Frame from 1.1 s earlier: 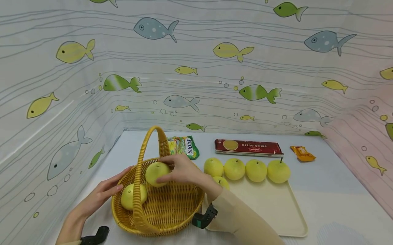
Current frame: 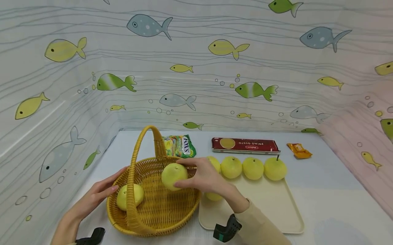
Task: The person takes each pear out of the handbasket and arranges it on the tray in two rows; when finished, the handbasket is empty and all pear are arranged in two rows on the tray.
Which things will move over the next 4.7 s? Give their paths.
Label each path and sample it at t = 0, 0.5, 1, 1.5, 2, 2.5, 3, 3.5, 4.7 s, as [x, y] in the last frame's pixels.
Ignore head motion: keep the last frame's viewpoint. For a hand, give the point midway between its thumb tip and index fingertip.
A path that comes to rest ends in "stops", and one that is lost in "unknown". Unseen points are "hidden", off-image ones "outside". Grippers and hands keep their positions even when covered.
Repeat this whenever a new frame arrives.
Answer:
yellow pear: [174, 177] [193, 172] [209, 167] [223, 165] [235, 165] [244, 169] [239, 178] [238, 185] [238, 188]
right hand: [171, 175] [190, 170] [208, 165] [223, 162] [235, 163] [244, 166] [239, 175] [236, 182] [238, 187]

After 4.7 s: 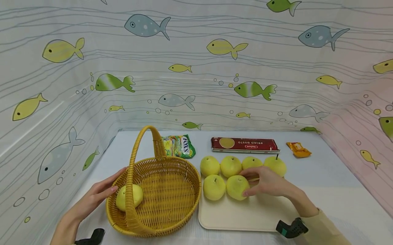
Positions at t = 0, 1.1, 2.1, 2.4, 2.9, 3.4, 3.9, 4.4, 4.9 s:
right hand: [238, 186] [236, 186] [236, 182] [236, 181] [236, 180] [236, 178] [236, 176] [233, 175] [230, 173]

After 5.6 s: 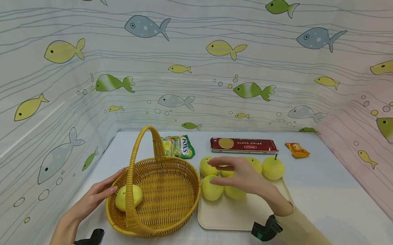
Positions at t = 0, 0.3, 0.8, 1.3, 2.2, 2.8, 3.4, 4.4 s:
yellow pear: [129, 197] [129, 197] [129, 197] [129, 197] [129, 197] [128, 205] [130, 209] [147, 195]
right hand: [206, 173] [192, 174] [169, 175] [149, 175] [127, 191] [127, 203] [129, 209] [139, 197]

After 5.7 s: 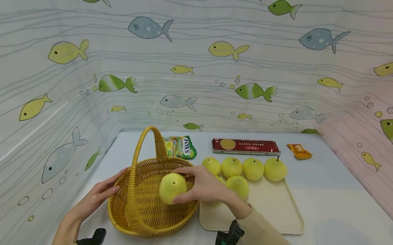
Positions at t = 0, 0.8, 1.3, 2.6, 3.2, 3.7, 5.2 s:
yellow pear: [173, 189] [211, 173] [230, 168] [256, 170] [262, 183] [263, 193] [262, 190]
right hand: [167, 188] [208, 171] [228, 167] [254, 168] [261, 181] [261, 190] [264, 186]

